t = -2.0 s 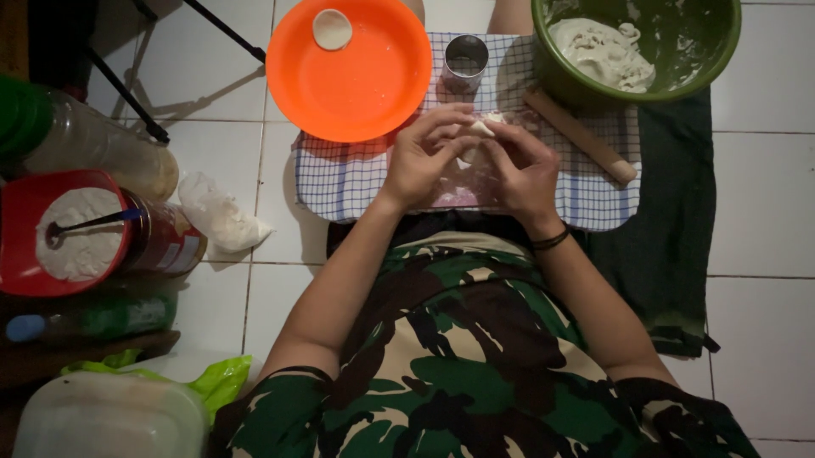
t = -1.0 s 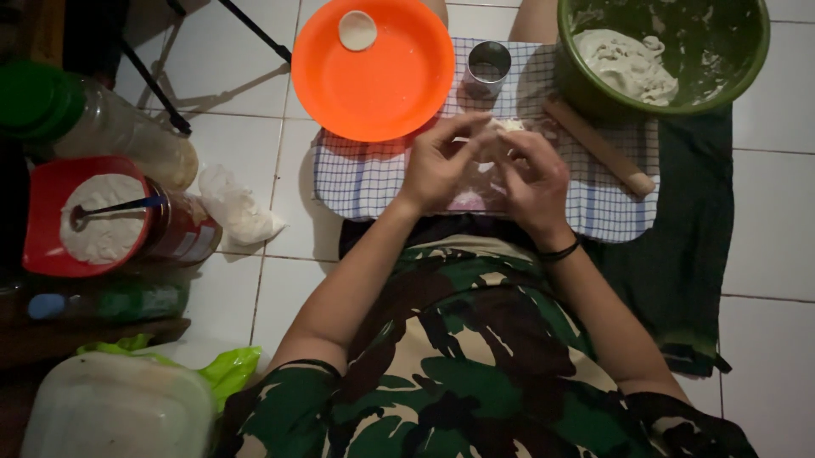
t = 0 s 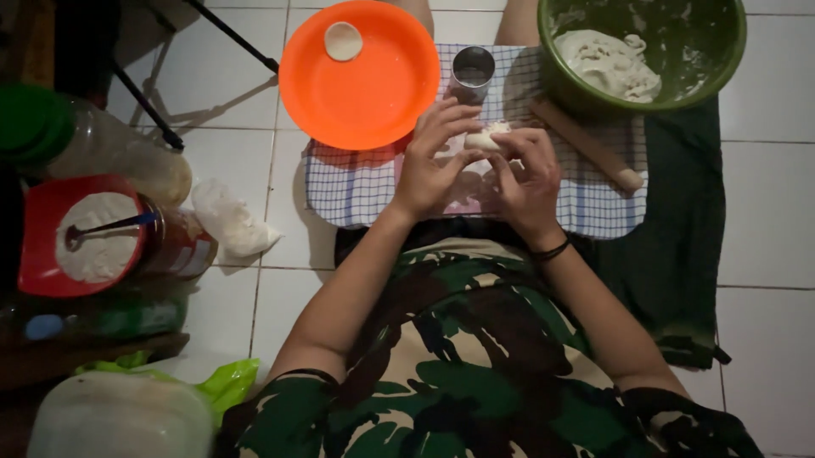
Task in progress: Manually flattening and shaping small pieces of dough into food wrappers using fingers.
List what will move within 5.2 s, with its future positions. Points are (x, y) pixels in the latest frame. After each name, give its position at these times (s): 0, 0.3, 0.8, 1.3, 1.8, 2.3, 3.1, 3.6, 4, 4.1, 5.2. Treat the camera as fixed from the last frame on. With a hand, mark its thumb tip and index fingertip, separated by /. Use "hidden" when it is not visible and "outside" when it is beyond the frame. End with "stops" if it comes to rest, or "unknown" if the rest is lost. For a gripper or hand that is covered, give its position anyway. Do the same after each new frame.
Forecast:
small piece of white dough: (481, 141) (479, 144) (485, 150) (490, 147) (489, 148) (483, 150) (476, 148) (484, 147) (479, 158) (481, 153) (484, 151)
left hand: (488, 153)/(483, 126) (481, 148)/(477, 129) (475, 145)/(475, 137) (482, 157)/(482, 145) (485, 160)/(479, 138) (475, 156)/(476, 146) (483, 154)/(482, 131) (480, 156)/(476, 136) (480, 156)/(478, 153) (482, 150)/(483, 148) (480, 157)/(479, 146)
right hand: (482, 151)/(489, 135) (473, 156)/(483, 135) (481, 152)/(482, 153) (495, 150)/(500, 142) (480, 155)/(486, 135) (484, 159)/(493, 150) (474, 162)/(479, 146) (491, 159)/(493, 144) (472, 164)/(483, 155) stops

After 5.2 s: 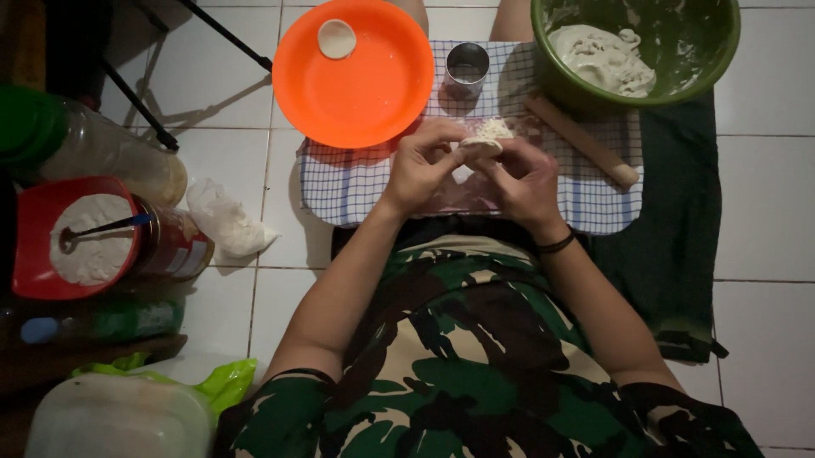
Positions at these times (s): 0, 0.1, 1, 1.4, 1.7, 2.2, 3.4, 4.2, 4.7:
left hand: (476, 154)/(475, 142) (482, 162)/(476, 139) (473, 150)/(474, 134) (471, 144)/(474, 135) (472, 145)/(474, 123) (471, 151)/(471, 135) (477, 150)/(474, 130) (489, 161)/(478, 117) (478, 151)/(477, 126)
right hand: (476, 160)/(483, 150) (476, 159)/(484, 151) (491, 142)/(490, 134) (473, 156)/(484, 130) (480, 151)/(490, 138) (471, 159)/(483, 140) (483, 149)/(485, 147) (495, 139)/(493, 126) (482, 150)/(488, 139)

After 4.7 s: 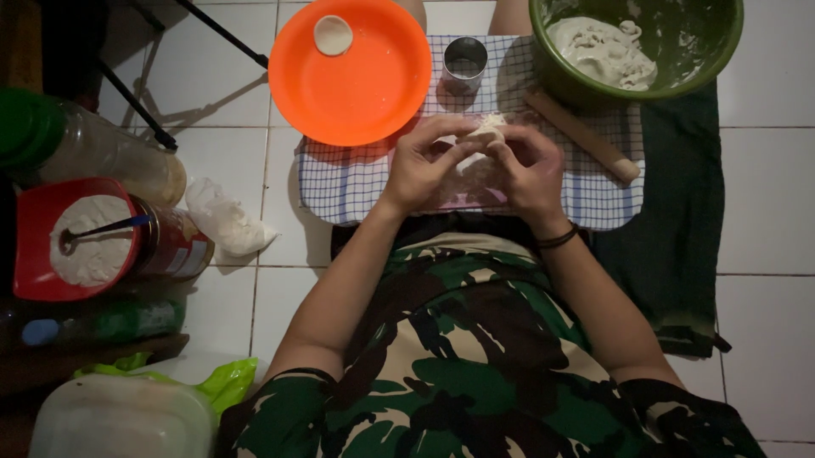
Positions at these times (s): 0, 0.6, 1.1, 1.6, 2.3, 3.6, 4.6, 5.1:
small piece of white dough: (481, 137) (478, 145) (475, 136) (467, 138) (478, 139) (453, 135) (452, 162) (468, 168)
left hand: (477, 147)/(475, 122) (469, 142)/(470, 130) (465, 133)/(465, 119) (474, 143)/(474, 127) (463, 127)/(464, 124) (451, 137)/(449, 109) (459, 189)/(448, 129) (469, 189)/(463, 128)
right hand: (482, 146)/(487, 134) (485, 145)/(481, 135) (490, 146)/(489, 111) (467, 152)/(474, 140) (487, 144)/(492, 134) (507, 144)/(508, 127) (471, 146)/(474, 139) (471, 166)/(470, 159)

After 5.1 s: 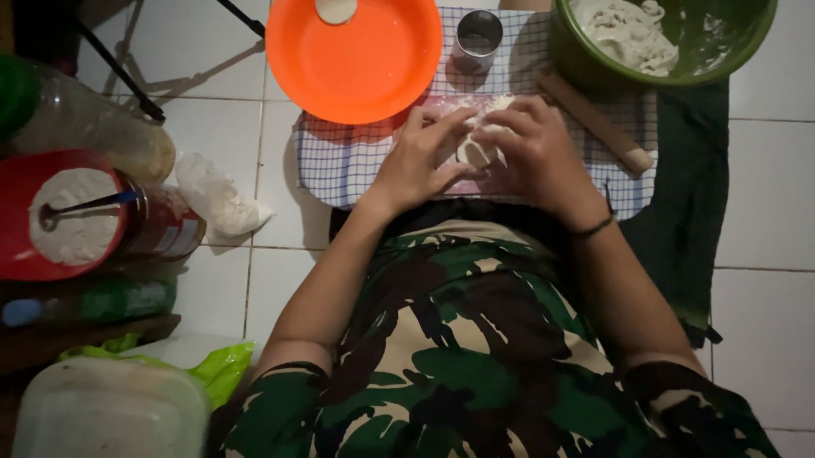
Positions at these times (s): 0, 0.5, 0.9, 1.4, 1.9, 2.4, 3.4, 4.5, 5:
small piece of white dough: (475, 153) (476, 151) (471, 150) (467, 149) (471, 152) (471, 148) (481, 147) (471, 118) (461, 119)
left hand: (474, 175)/(472, 111) (473, 170)/(471, 105) (477, 175)/(470, 108) (452, 131)/(460, 96) (453, 128)/(462, 96) (454, 131)/(461, 100) (456, 131)/(460, 100) (464, 122)/(468, 119) (447, 114)/(453, 106)
right hand: (479, 152)/(478, 143) (489, 150)/(479, 133) (487, 164)/(483, 154) (480, 174)/(468, 150) (472, 177)/(462, 157) (479, 168)/(470, 145) (479, 168)/(487, 133) (484, 145)/(476, 139) (539, 123)/(537, 115)

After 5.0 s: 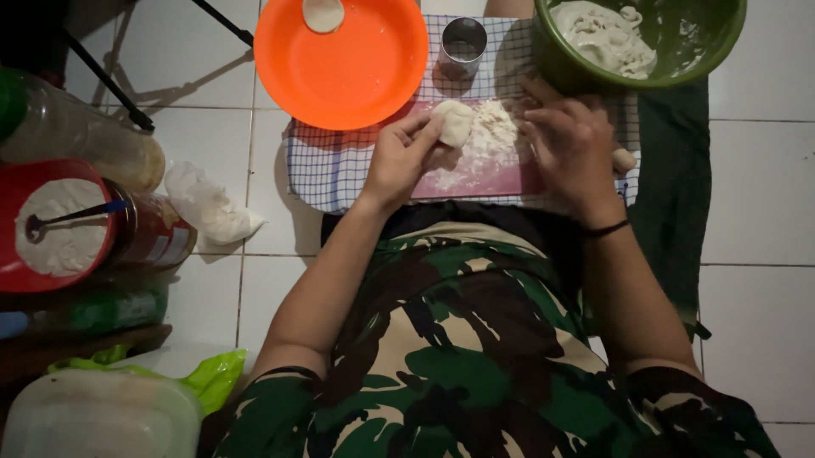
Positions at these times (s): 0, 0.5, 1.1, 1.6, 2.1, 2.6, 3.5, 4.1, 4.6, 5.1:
small piece of white dough: (452, 123) (463, 135) (456, 136) (456, 128) (476, 143) (474, 146) (470, 156) (478, 162) stops
wooden rolling pin: (581, 122) (581, 122) (581, 122) (581, 122) (581, 122) (581, 122) (581, 122) (581, 120) (567, 108) (564, 118)
left hand: (438, 119)/(445, 111) (449, 126)/(458, 118) (445, 128)/(458, 121) (436, 123)/(455, 129) (456, 133)/(468, 121) (472, 152)/(469, 135) (462, 144)/(465, 134) (473, 145)/(467, 144) (476, 141)/(475, 131) (482, 136)/(486, 121)
right hand: (529, 127)/(527, 120) (514, 122)/(518, 121) (474, 143)/(464, 128) (472, 157)/(466, 124) (474, 149)/(483, 126) (477, 151)/(485, 142) (531, 132)/(536, 132) (594, 147)/(608, 140) (565, 134)/(570, 132) (559, 139)/(564, 135)

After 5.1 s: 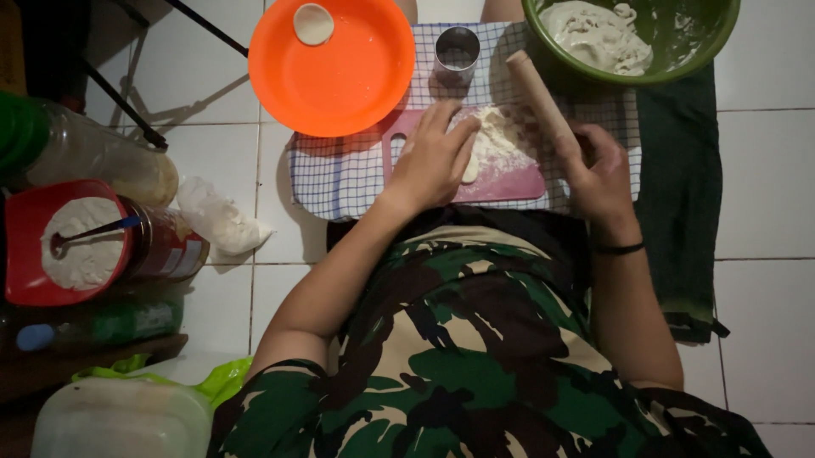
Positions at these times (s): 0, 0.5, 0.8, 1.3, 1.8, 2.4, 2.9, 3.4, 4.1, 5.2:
wooden rolling pin: (551, 117) (543, 123) (540, 122) (469, 160) (458, 169) (459, 156) (457, 146) (459, 150) (456, 163) (455, 177)
left hand: (474, 139)/(478, 124) (392, 119)/(384, 86) (401, 121)/(395, 105) (437, 162)/(436, 141) (442, 175)/(437, 172) (443, 162)/(442, 153) (438, 151)/(435, 143) (444, 153)/(441, 146) (438, 166)/(444, 164) (424, 175)/(436, 183)
right hand: (550, 138)/(556, 134) (554, 149)/(558, 134) (550, 149)/(556, 134) (503, 178)/(503, 160) (479, 182)/(477, 164) (482, 163)/(482, 156) (484, 147)/(478, 137) (481, 155)/(477, 147) (476, 162)/(479, 170) (482, 179)/(476, 181)

